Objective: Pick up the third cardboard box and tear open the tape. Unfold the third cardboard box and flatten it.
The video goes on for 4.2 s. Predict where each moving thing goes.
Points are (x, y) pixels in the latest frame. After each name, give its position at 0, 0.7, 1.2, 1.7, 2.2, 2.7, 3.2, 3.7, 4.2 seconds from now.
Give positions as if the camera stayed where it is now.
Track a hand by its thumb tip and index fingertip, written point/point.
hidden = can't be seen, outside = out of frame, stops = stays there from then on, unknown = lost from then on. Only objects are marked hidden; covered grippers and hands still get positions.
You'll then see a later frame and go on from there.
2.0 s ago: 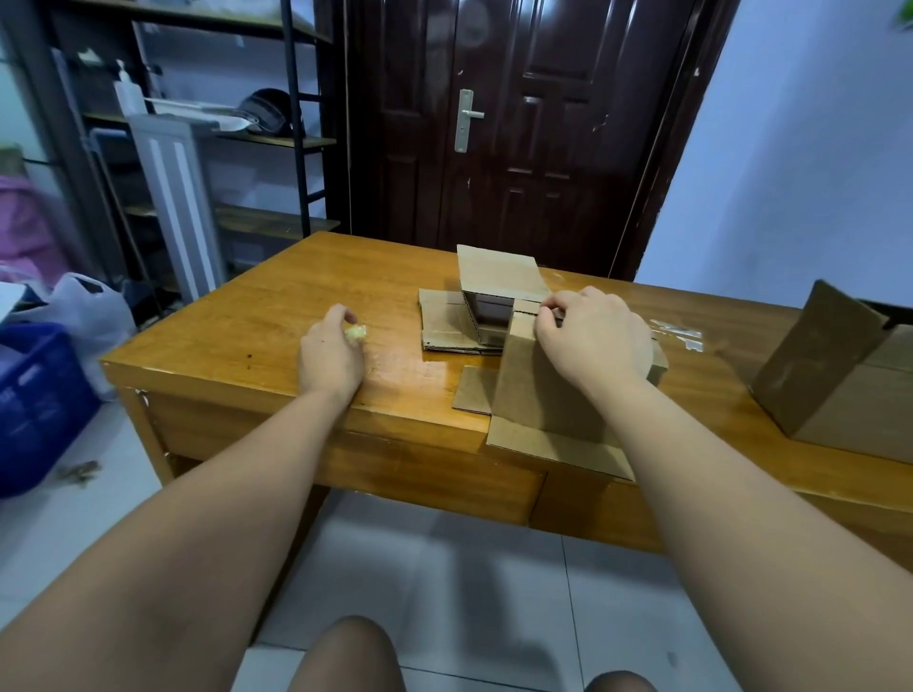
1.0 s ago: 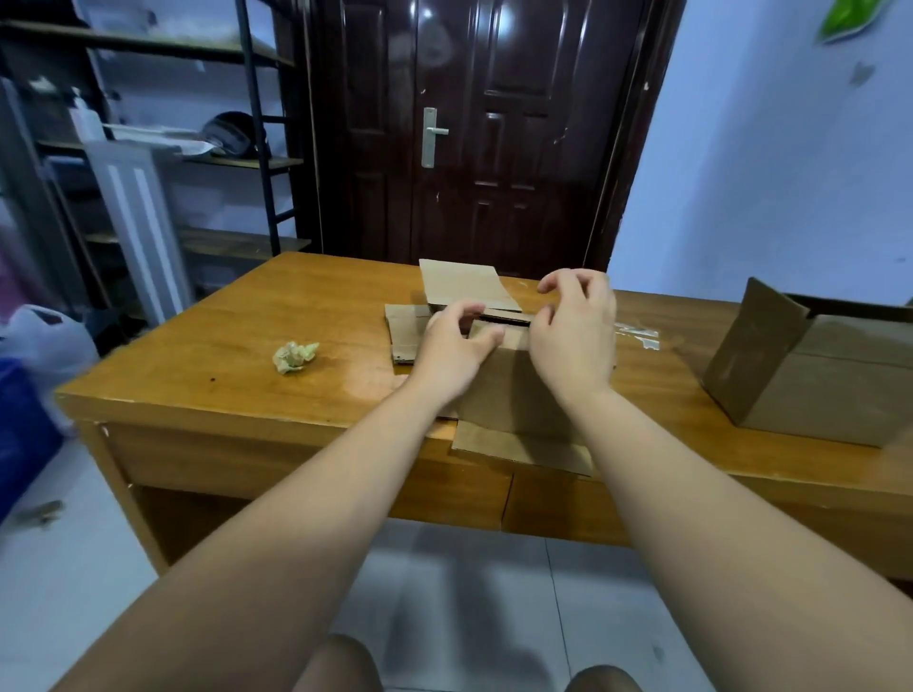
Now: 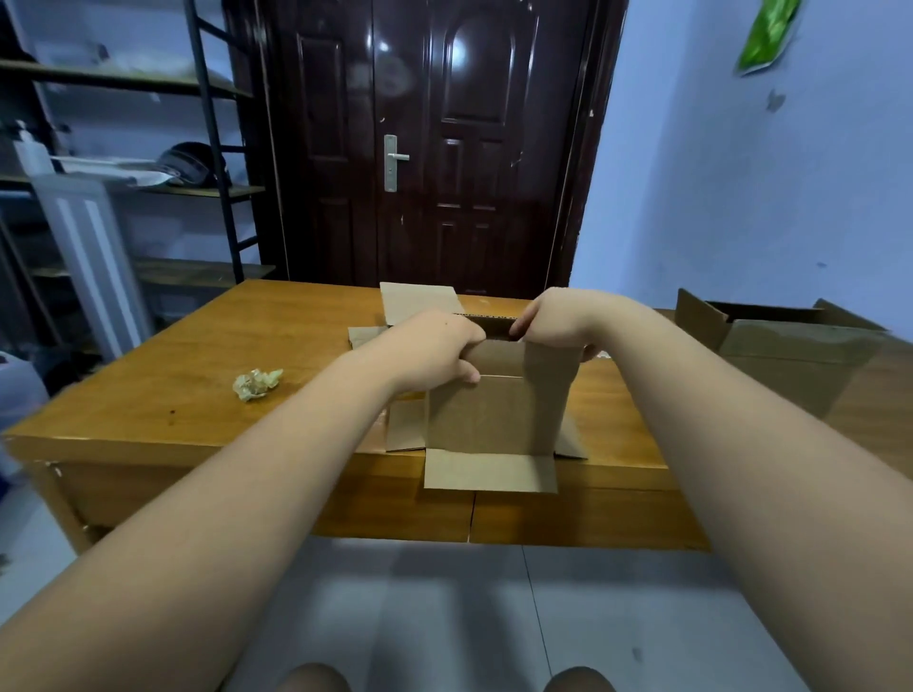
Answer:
small brown cardboard box: (496, 402) (497, 405) (498, 396) (506, 354) (494, 342) (457, 312) (463, 325) (487, 309) (497, 319)
left hand: (483, 369)/(470, 370) (483, 388)/(476, 357) (471, 364)/(441, 344) (448, 310)/(428, 281) (470, 339)/(458, 335) (429, 304)/(437, 328) (433, 324)/(431, 326) (436, 309)/(448, 326) (447, 318)/(465, 319)
right hand: (526, 334)/(512, 335) (522, 354)/(530, 344) (558, 334)/(555, 336) (574, 276)/(570, 295) (576, 276)/(562, 306) (521, 302)/(521, 311) (533, 305)/(535, 299) (557, 302)/(564, 294) (574, 318)/(580, 303)

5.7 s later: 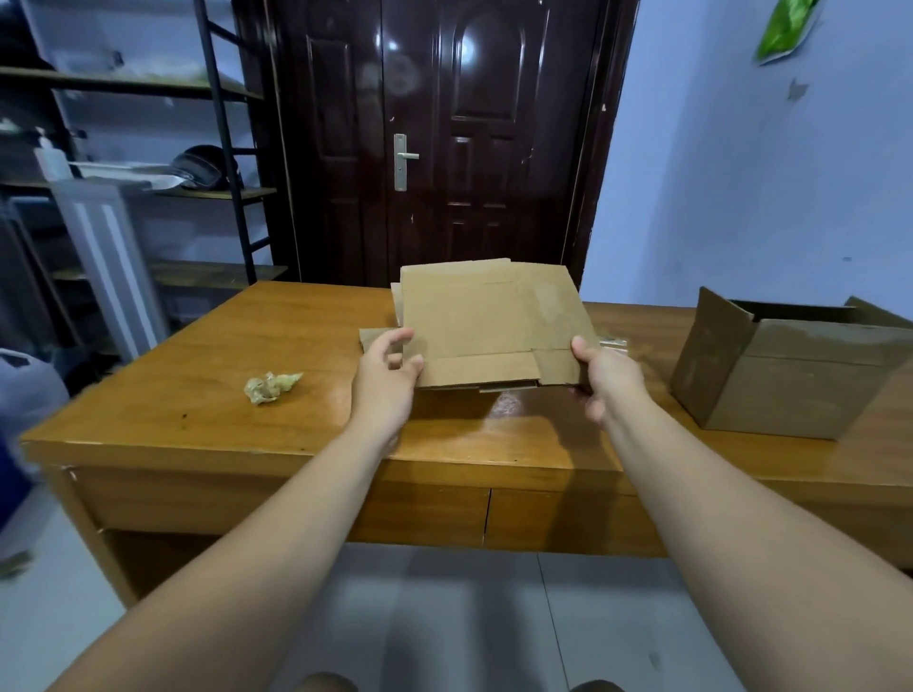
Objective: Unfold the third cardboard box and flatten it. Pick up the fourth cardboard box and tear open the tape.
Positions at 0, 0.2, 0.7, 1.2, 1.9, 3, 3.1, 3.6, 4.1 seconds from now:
small brown cardboard box: (492, 322) (477, 286) (439, 308) (432, 333) (440, 335) (475, 306) (488, 305) (502, 313) (502, 313)
larger taped brown cardboard box: (785, 365) (785, 365) (785, 365) (785, 365) (785, 365) (785, 365) (785, 365) (785, 365) (708, 357)
left hand: (416, 354)/(415, 328) (401, 311)/(416, 300) (380, 316)/(396, 312) (444, 374)/(390, 343) (440, 365)/(406, 348) (486, 335)/(469, 294) (508, 336)/(499, 293) (611, 347)/(604, 317) (625, 369)/(606, 334)
right hand: (569, 341)/(573, 345) (555, 302)/(567, 307) (493, 318)/(503, 316) (470, 346)/(489, 338) (461, 352)/(472, 348) (488, 333)/(485, 297) (519, 330)/(515, 294) (708, 353)/(714, 308) (742, 316)/(733, 322)

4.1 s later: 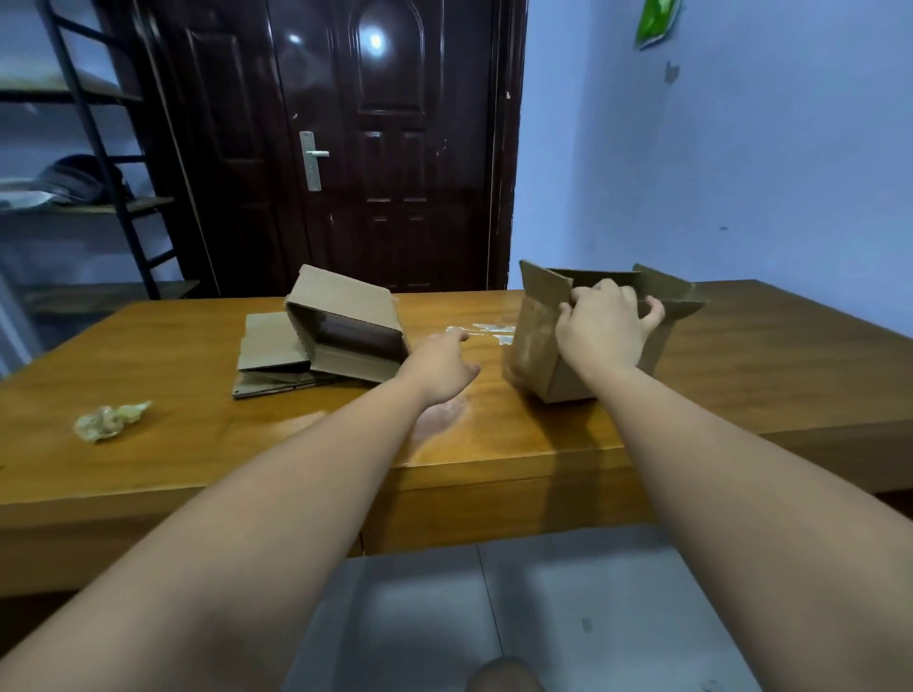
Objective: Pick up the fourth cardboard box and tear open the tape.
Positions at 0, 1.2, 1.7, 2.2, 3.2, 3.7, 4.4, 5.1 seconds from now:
larger taped brown cardboard box: (592, 334) hidden (499, 401) (483, 391) (429, 374) (469, 371) (497, 379) (491, 397)
strip of clear packing tape: hidden hidden (518, 351) (485, 328) (409, 320) (449, 310) (473, 324) (468, 345)

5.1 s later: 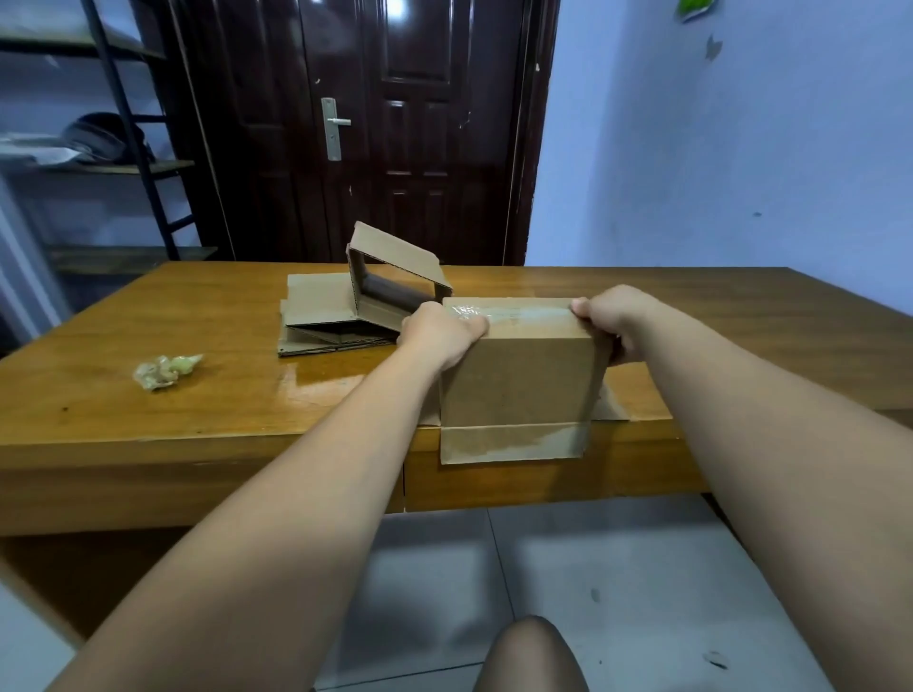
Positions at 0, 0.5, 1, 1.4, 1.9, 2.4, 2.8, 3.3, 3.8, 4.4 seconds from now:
larger taped brown cardboard box: (519, 371) (507, 361) (503, 355) stops
strip of clear packing tape: (519, 311) (508, 302) (501, 302) (501, 302) (499, 302) (531, 303) (552, 303) (553, 303) (555, 305) (574, 298)
left hand: (481, 309)/(445, 319) (472, 296)/(437, 307) (469, 298)/(447, 318) (465, 296)/(445, 316) (464, 296)/(411, 296) (493, 296)/(500, 289) (537, 293)/(526, 292) stops
right hand: (570, 306)/(578, 325) (559, 294)/(574, 306) (557, 290)/(557, 299) (549, 285)/(558, 298) (555, 290)/(557, 296) (559, 290)/(562, 298) (593, 324)/(579, 304) (584, 319)/(576, 316) (578, 320)/(562, 316) (601, 278)/(613, 262)

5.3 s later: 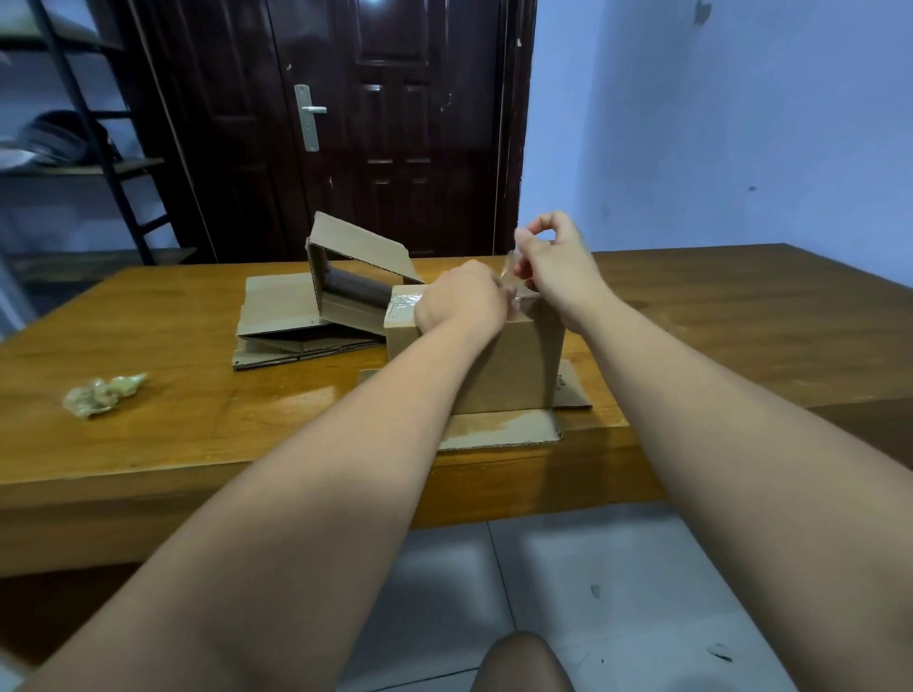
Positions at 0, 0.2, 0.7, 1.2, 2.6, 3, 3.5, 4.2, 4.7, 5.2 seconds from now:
strip of clear packing tape: (511, 275) (507, 287) (442, 246) (420, 241) (411, 302) stops
left hand: (504, 279)/(495, 292) (491, 275)/(481, 288) (429, 251)/(453, 262) (438, 240)/(415, 230) (379, 279)/(385, 288) (352, 324)/(352, 313) (378, 286)/(390, 288) (377, 291)/(386, 291) (376, 296)/(386, 292) (379, 300)/(391, 297)
right hand: (524, 233)/(526, 234) (546, 279)/(527, 263) (495, 298)/(493, 279) (494, 298)/(487, 287) (443, 293)/(448, 287) (445, 293)/(451, 288) (446, 294)/(452, 287) (447, 302)/(455, 290) stops

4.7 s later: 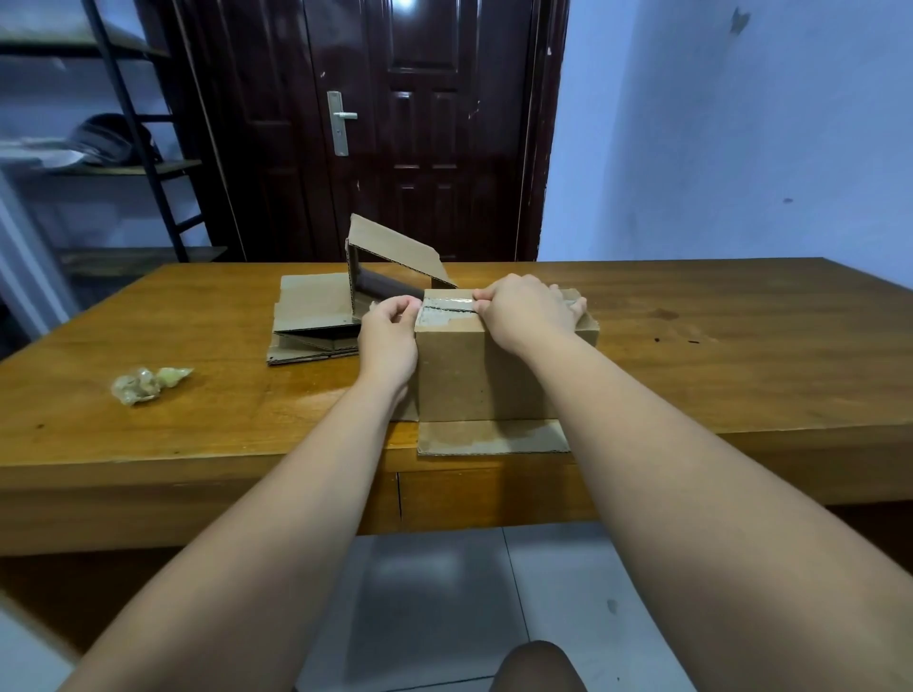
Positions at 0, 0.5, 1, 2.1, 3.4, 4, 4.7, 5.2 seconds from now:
strip of clear packing tape: (448, 304) (449, 305) (449, 304) (447, 302) (489, 254) (632, 320) (655, 369) hidden
left hand: (411, 298)/(420, 294) (413, 302)/(425, 299) (418, 306)/(431, 310) (417, 303)/(443, 313) (476, 276)/(471, 233) (491, 293)/(510, 278) stops
right hand: (480, 308)/(486, 293) (482, 309)/(486, 294) (482, 304)/(486, 292) (484, 302)/(486, 293) (516, 284)/(515, 279) (645, 319)/(619, 319) (635, 379)/(635, 379) (669, 336)/(648, 360)

